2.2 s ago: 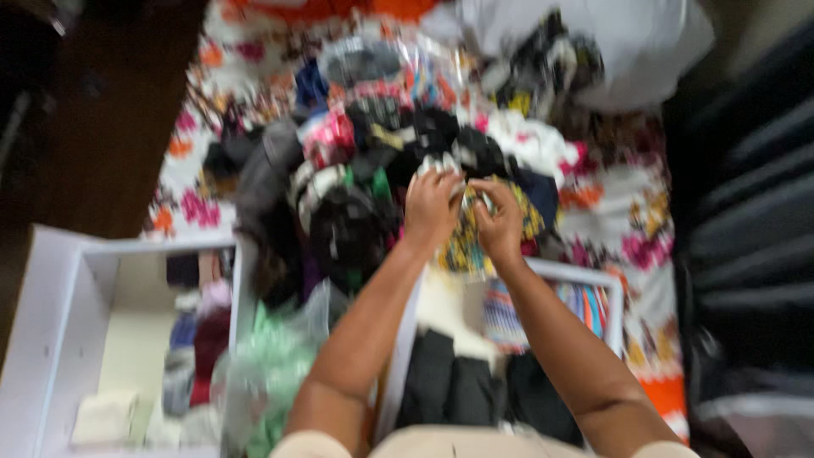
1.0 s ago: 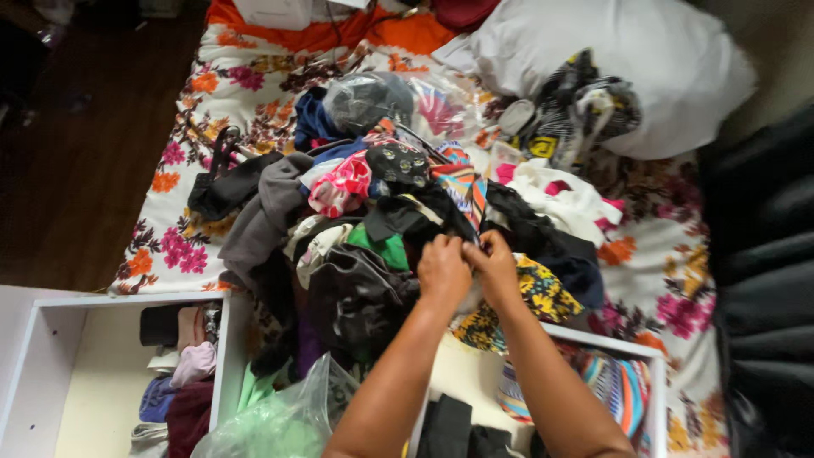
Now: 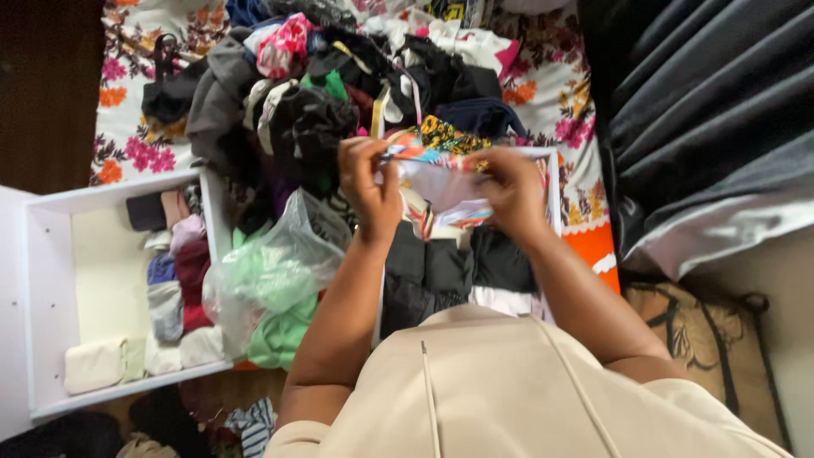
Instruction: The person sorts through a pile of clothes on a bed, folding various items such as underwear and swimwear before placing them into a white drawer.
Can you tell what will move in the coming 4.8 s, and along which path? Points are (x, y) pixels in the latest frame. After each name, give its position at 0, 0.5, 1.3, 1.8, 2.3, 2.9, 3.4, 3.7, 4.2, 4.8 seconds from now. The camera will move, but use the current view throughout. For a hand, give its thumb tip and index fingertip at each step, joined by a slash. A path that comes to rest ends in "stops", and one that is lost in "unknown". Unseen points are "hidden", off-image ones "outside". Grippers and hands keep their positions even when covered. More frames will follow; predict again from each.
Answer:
multicolored striped bikini bottom: (439, 168) (442, 256) (412, 336) (391, 342) (405, 325) (432, 310) (479, 362) (478, 347) (464, 295) (502, 271)
left hand: (393, 156)/(391, 145) (306, 229)/(306, 214) (305, 334)/(316, 303) (317, 314)/(346, 316) (327, 338)/(321, 289) (382, 337)/(373, 325) (463, 388)/(463, 370) (492, 386)/(481, 340) (459, 293)/(478, 293) (505, 232)/(499, 216)
right hand: (481, 184)/(471, 165) (539, 256)/(530, 241) (512, 364)/(519, 346) (459, 405)/(470, 387) (460, 407)/(466, 386) (449, 368)/(464, 358) (483, 398)/(505, 339) (503, 374)/(499, 351) (494, 340)/(490, 316) (513, 276)/(510, 259)

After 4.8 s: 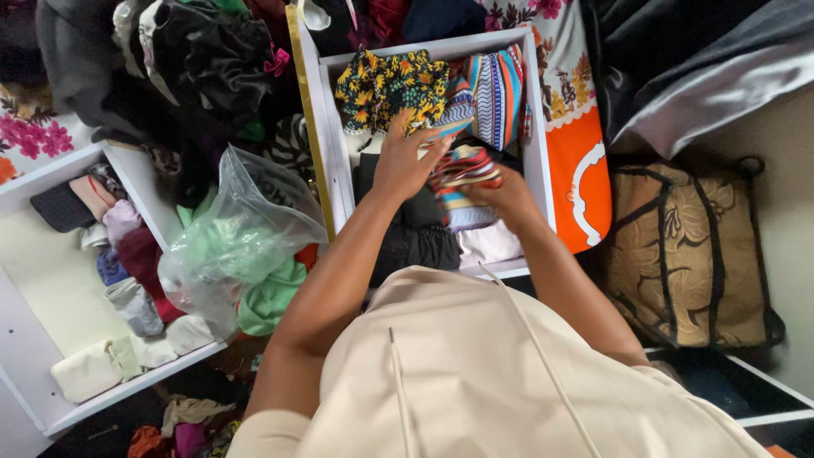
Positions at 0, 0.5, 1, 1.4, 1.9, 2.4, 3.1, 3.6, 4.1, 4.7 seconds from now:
multicolored striped bikini bottom: (464, 178) (486, 90) (431, 80) (415, 103) stops
sunflower print shorts: (390, 89) (361, 70) (377, 194) (372, 172) (388, 212) (426, 305) (343, 332) (373, 345) (350, 361) (414, 316)
left hand: (448, 146)/(439, 125) (331, 93)/(325, 88) (309, 156)/(319, 167) (264, 160)/(274, 131) (280, 272)/(256, 227) (397, 359)/(388, 289) (257, 409)/(240, 377) (313, 358)/(313, 323) (323, 400)/(331, 371) (333, 322)/(368, 326)
right hand: (465, 193)/(462, 173) (478, 105)/(484, 87) (409, 130)/(413, 93) (433, 154)/(387, 154) (459, 216)/(428, 190) (449, 336)/(436, 327) (384, 383)/(401, 382) (398, 366)/(408, 356) (339, 415)/(369, 381) (380, 379)/(399, 370)

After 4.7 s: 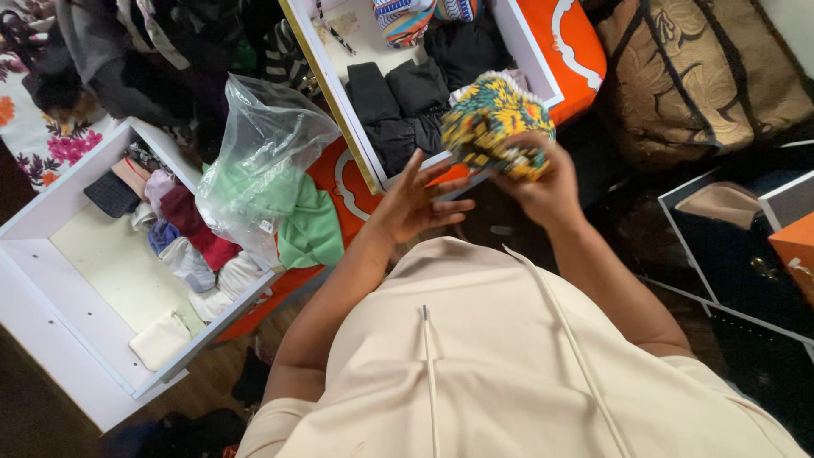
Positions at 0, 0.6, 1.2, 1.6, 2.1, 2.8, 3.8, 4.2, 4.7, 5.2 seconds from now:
sunflower print shorts: (496, 123) (518, 151) (486, 77) (509, 70) (513, 73) (506, 92) stops
black satin bonnet: (221, 14) (221, 14) (221, 14) (221, 14) (221, 14) (221, 14) (221, 14) (209, 14) (224, 142) (250, 136)
left hand: (421, 159)/(452, 167) (485, 143)/(500, 132) (478, 68)/(466, 62) (497, 64)/(474, 42) (513, 75)/(488, 43) (382, 137)/(365, 122) (209, 210)/(203, 191) (196, 201)/(190, 184) (185, 172)/(103, 134) (203, 178)/(137, 178)
right hand: (490, 171)/(505, 152) (541, 121)/(550, 105) (577, 32)/(578, 16) (598, 18)/(592, 17) (533, 78)/(520, 61) (472, 43)/(465, 29) (237, 98)/(219, 75) (205, 32)/(199, 15) (162, 106)/(152, 86) (236, 129)/(219, 98)

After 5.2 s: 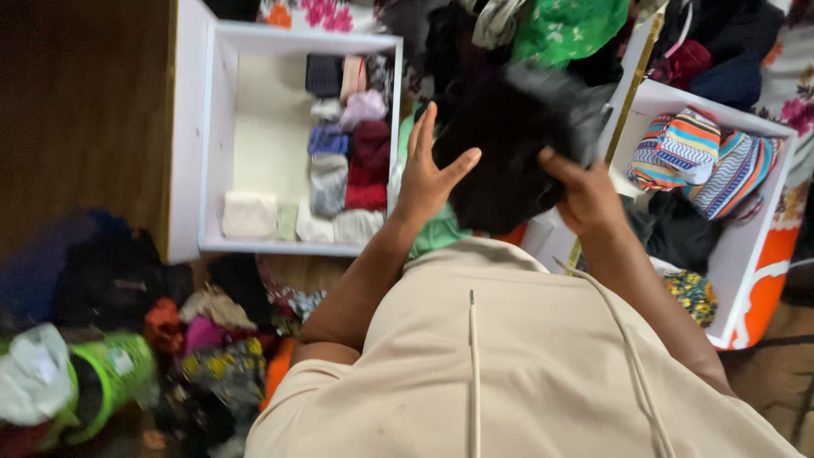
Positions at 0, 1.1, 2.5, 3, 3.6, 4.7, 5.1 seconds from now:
black satin bonnet: (509, 150) (530, 226) (319, 159) (295, 153) (279, 153) stops
left hand: (475, 156)/(435, 107) (547, 260)/(541, 230) (317, 161)/(298, 144) (304, 169)/(292, 142) (337, 157)/(325, 126) (443, 130)/(445, 109) (447, 103)/(447, 85)
right hand: (546, 158)/(550, 123) (578, 272)/(585, 216) (376, 196)/(382, 176) (371, 185)/(377, 170) (377, 186)/(379, 174) (501, 89)/(504, 79) (505, 51)/(519, 31)

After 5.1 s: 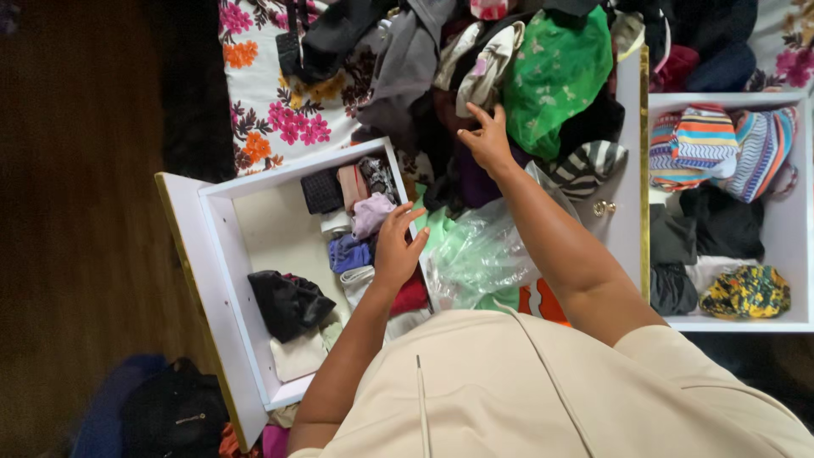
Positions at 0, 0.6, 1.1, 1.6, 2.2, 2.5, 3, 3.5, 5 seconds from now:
white garment with pink print: (487, 70) (451, 213) (478, 236) (459, 234) (485, 275) (466, 273) (466, 266) (505, 261) (439, 330)
left hand: (428, 231)/(421, 210) (407, 190)/(443, 186) (379, 225)/(380, 206) (268, 233)/(275, 210) (384, 302)/(377, 285) (412, 292)/(405, 278) (402, 283)/(405, 273) (383, 274)/(393, 248) (449, 360)/(447, 332)
right hand: (463, 134)/(470, 108) (484, 220)/(480, 211) (586, 220)/(587, 219) (664, 246)/(672, 241) (613, 240)/(625, 230) (525, 255)/(531, 244) (540, 245)/(544, 237) (570, 256)/(606, 198) (524, 235)/(523, 225)

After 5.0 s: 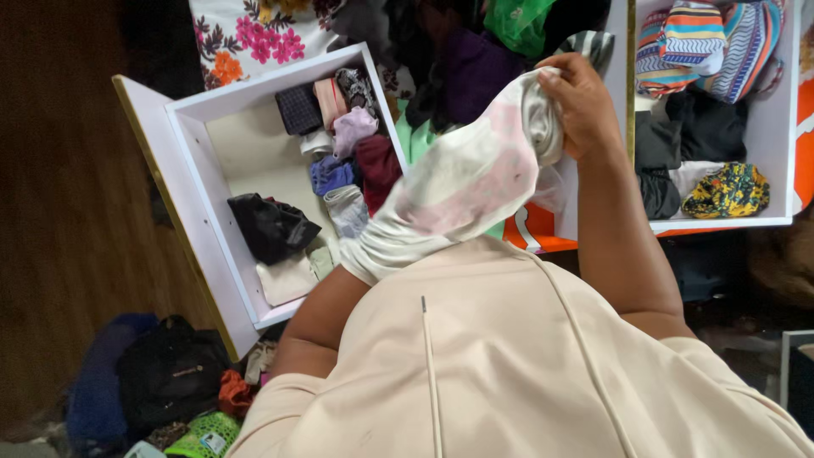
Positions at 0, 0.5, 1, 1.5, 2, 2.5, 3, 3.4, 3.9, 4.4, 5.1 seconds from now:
white garment with pink print: (458, 178) (421, 181) (423, 184) (417, 198) (427, 199) (423, 201) (425, 204) (419, 205) (415, 201) (419, 213) (428, 232)
left hand: (471, 166)/(467, 145) (461, 156)/(483, 126) (400, 140)/(457, 135) (460, 175)/(484, 133) (471, 184)/(505, 146) (491, 168)/(477, 119) (490, 161)/(483, 128) (478, 165)/(474, 120) (477, 159)/(472, 110) (488, 171)/(479, 127) (489, 195)/(487, 147)
right hand: (543, 71)/(541, 65) (498, 161)/(507, 133) (505, 140)/(510, 135) (521, 142)/(519, 141) (581, 102)/(583, 102) (507, 171)/(514, 155) (509, 157)/(512, 151) (537, 134)/(539, 136) (536, 156)/(535, 151) (510, 167)/(512, 159) (550, 178)/(553, 176)

